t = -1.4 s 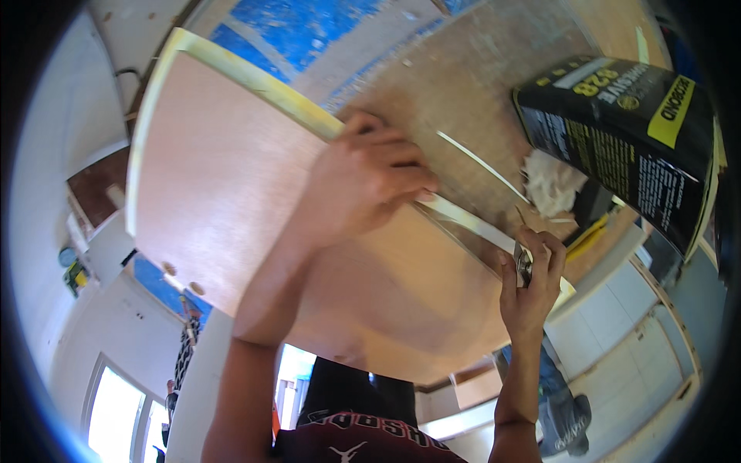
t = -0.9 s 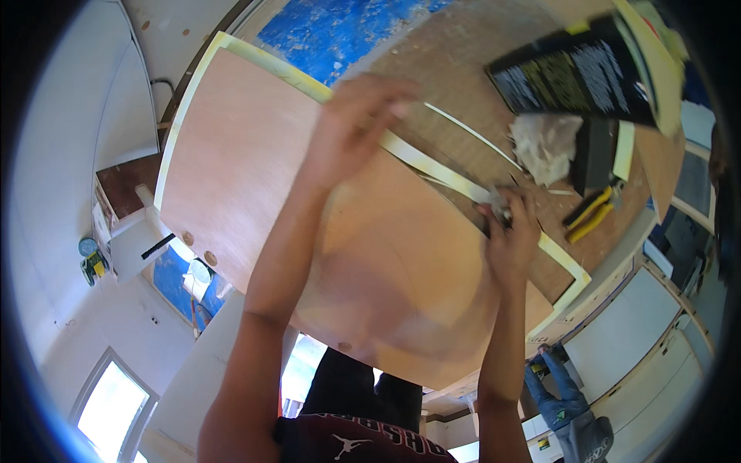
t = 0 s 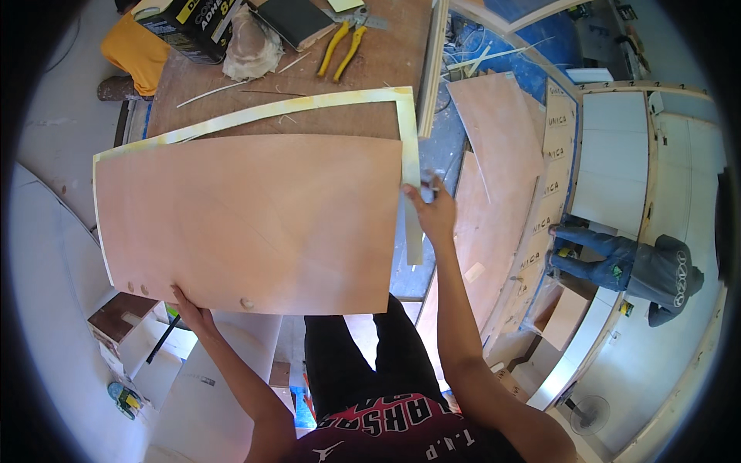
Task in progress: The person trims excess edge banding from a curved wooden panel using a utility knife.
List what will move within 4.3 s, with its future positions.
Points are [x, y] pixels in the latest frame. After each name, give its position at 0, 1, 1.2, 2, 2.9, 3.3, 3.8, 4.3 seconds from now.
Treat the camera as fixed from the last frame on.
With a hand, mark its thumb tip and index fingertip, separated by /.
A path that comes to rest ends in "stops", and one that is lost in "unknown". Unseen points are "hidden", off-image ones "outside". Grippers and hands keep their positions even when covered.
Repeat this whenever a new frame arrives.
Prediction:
wooden panel with pale edge banding: [255, 220] [302, 252] [319, 250] [245, 212] [174, 162] stops
utility knife: [428, 185] [446, 274] [486, 272] [512, 228] [194, 135] [205, 137] [220, 139] [202, 126]
left hand: [172, 285]/[169, 284] [207, 302]/[198, 294] [248, 303]/[229, 295] [150, 132]/[153, 145] [153, 130]/[159, 143] [152, 128]/[159, 142] [151, 126]/[159, 142] [157, 128]/[161, 142]
right hand: [405, 186]/[422, 175] [424, 271]/[426, 258] [464, 271]/[469, 260] [499, 221]/[514, 220] [209, 136]/[205, 130] [218, 134]/[213, 127] [233, 138]/[231, 132] [214, 129]/[210, 121]

